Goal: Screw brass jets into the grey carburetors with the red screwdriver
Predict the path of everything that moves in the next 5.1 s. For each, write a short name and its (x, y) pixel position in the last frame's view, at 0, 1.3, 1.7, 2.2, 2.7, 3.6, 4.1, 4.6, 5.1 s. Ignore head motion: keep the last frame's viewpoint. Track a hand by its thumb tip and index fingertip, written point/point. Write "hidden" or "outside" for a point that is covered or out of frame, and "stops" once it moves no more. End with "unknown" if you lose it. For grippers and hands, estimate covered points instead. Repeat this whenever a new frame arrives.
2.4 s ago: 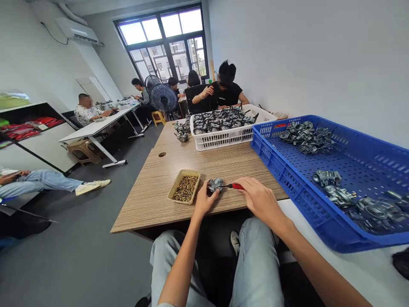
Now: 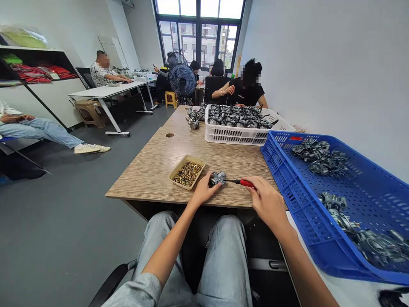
right hand: (250, 187)/(242, 180) (245, 189)/(244, 183) (242, 188)/(249, 191) (242, 187)/(249, 193) (239, 191)/(246, 193) (241, 190)/(240, 183) (245, 185)/(249, 190) (243, 188)/(245, 189) (242, 190)/(241, 191)

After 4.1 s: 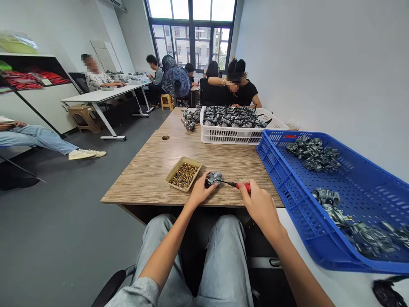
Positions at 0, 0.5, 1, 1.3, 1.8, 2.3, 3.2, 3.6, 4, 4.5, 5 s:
right hand: (241, 185)/(244, 190) (238, 188)/(240, 189) (237, 189)/(237, 190) (238, 190)/(235, 191) (236, 188)/(236, 182) (242, 184)/(245, 188) (237, 190)/(237, 189) (239, 191)/(234, 188) (237, 189)/(236, 185) (237, 188)/(237, 187) (236, 191)/(235, 192)

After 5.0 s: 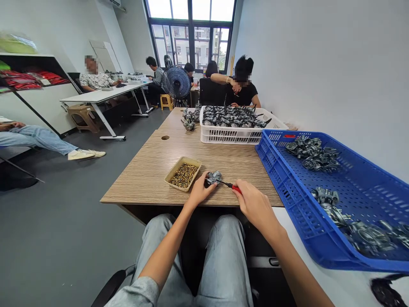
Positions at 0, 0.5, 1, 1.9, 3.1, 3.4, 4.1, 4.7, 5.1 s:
red-handled screwdriver: (234, 187) (235, 185) (233, 186) (233, 186) (236, 186) (234, 187) (231, 191) (228, 193) (226, 195)
left hand: (216, 183)/(213, 173) (216, 183)/(213, 173) (217, 183)/(213, 173) (217, 183)/(214, 173) (217, 187)/(213, 177) (217, 188)/(213, 178) (216, 191)/(209, 173) stops
right hand: (235, 191)/(235, 192) (247, 197)/(234, 193) (233, 188)/(234, 181) (234, 189)/(235, 190) (235, 184)/(236, 186) (233, 185)/(234, 187) (228, 193)/(229, 191) (225, 196)/(226, 193) (224, 198)/(223, 196)

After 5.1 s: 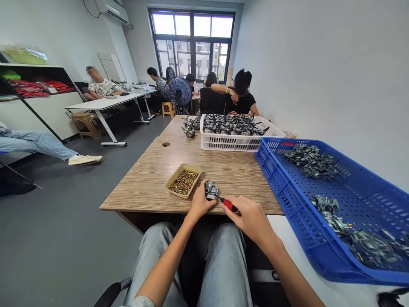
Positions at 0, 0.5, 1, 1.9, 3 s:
red-handled screwdriver: (226, 202) (228, 199) (230, 199) (238, 195) (222, 181)
left hand: (214, 199)/(210, 181) (214, 199)/(210, 181) (213, 200)/(210, 181) (218, 200)/(209, 179) (209, 189)/(208, 180)
right hand: (224, 205)/(223, 203) (227, 202)/(228, 201) (230, 202)/(230, 203) (238, 197)/(238, 195) (223, 191)/(217, 175)

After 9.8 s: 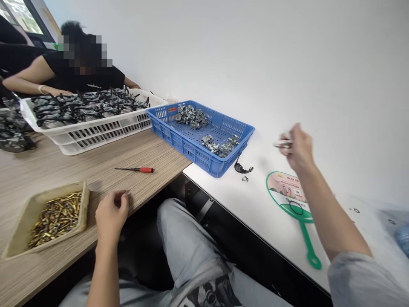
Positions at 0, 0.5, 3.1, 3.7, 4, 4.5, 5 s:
white plastic floats: (283, 143) (165, 151) (160, 156) stops
grey carburetor: hidden hidden (191, 121) (174, 117) (132, 145) (112, 194) (126, 190)
left hand: (127, 194)/(126, 193) (125, 195)/(127, 193) (130, 200)/(133, 196) (124, 198)/(129, 197) (121, 199)/(121, 192) (124, 198)/(106, 191) (128, 199)/(112, 187)
right hand: (300, 122)/(288, 136) (159, 147)/(162, 154) (191, 125)/(193, 122) (174, 119)/(175, 115) (133, 143)/(131, 138) (108, 191)/(114, 182) (131, 178)/(134, 175)

